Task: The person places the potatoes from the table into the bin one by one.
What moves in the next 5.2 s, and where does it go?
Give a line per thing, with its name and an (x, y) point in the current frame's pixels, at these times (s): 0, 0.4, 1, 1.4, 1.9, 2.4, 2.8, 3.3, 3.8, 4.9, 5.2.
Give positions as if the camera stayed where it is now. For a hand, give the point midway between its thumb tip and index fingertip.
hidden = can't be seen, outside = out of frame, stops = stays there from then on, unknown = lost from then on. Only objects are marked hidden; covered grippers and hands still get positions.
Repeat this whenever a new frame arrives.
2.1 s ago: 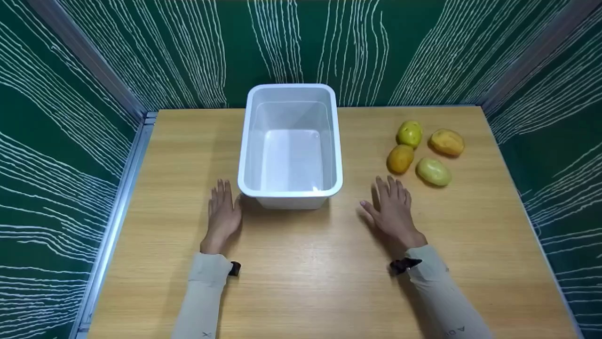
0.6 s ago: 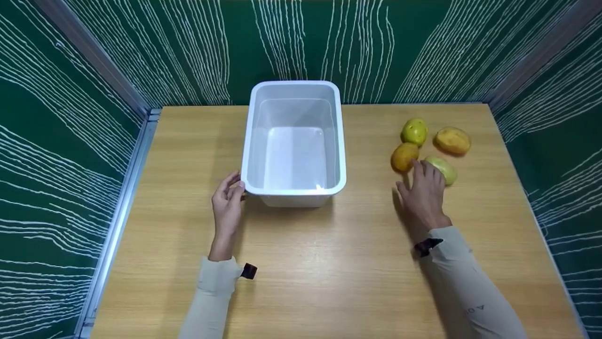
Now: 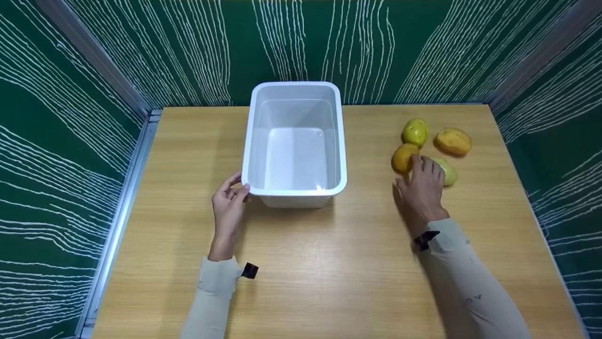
small orange-yellow potato: (405, 157) (405, 157) (405, 157) (406, 157) (405, 157) (402, 150) (396, 145) (390, 140) (383, 134) (367, 115) (360, 113)
right hand: (417, 166) (415, 161) (415, 158) (417, 158) (416, 158) (411, 150) (405, 146) (399, 142) (392, 136) (376, 118) (370, 116)

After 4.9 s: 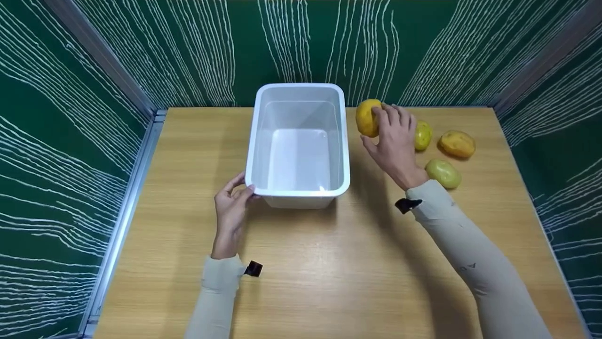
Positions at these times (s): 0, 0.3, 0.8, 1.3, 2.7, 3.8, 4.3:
small orange-yellow potato: (371, 118) (364, 116) (354, 113) (341, 113) (316, 111) (299, 110) (297, 116)
right hand: (380, 120) (374, 118) (363, 115) (350, 115) (326, 109) (308, 109) (305, 115)

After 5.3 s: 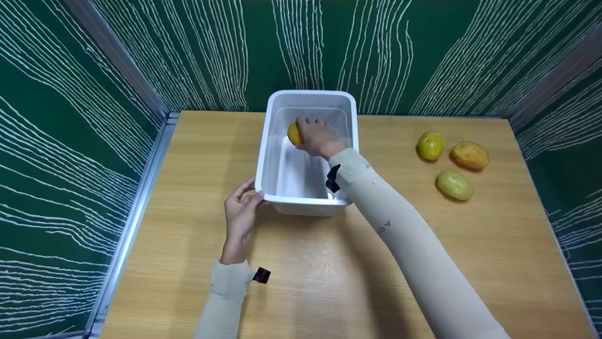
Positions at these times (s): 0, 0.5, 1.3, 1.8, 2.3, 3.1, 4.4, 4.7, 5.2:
small orange-yellow potato: (298, 134) (298, 135) (293, 135) (298, 154) stops
right hand: (308, 134) (306, 134) (302, 133) (304, 129) (312, 129) (340, 116) (401, 128) (412, 134) (427, 149)

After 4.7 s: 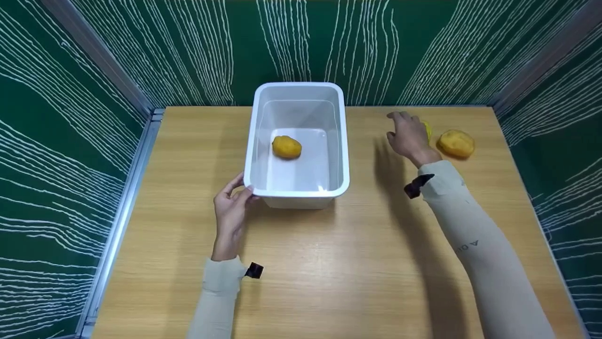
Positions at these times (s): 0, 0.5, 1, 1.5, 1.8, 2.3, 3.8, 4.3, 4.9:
pale green potato: (442, 172) (442, 172) (442, 172) (442, 172) (442, 172) (441, 173) (422, 142) (408, 131) (394, 121)
right hand: (400, 123) (415, 138) (434, 153) (447, 160) (455, 168) (455, 174) (432, 143) (418, 131) (405, 121)

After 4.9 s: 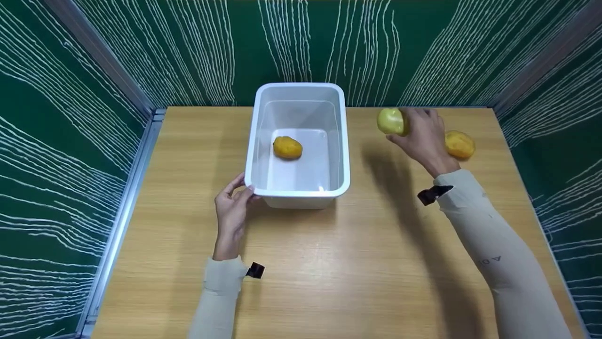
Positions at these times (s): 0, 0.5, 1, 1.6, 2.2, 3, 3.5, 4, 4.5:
pale green potato: (394, 121) (380, 114) (368, 110) (350, 102) (335, 101) (321, 103) (308, 111) (303, 114) (304, 120)
right hand: (405, 122) (393, 114) (381, 109) (363, 103) (348, 101) (333, 105) (322, 113) (316, 116) (316, 120)

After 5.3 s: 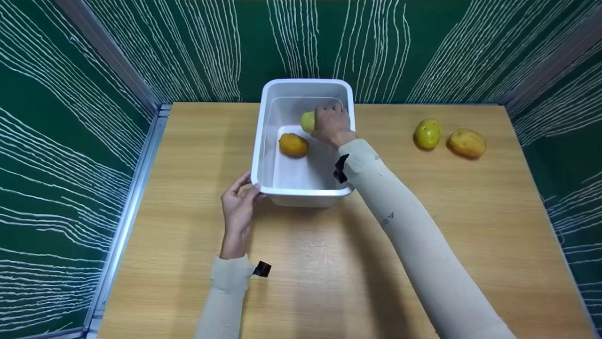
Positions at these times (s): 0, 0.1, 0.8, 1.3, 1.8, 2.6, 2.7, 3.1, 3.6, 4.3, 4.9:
pale green potato: (312, 122) (312, 123) (318, 138) stops
right hand: (326, 122) (327, 122) (328, 119) (330, 107) (357, 93) (406, 110) (410, 113) (421, 124) (426, 132) (436, 134) (441, 136)

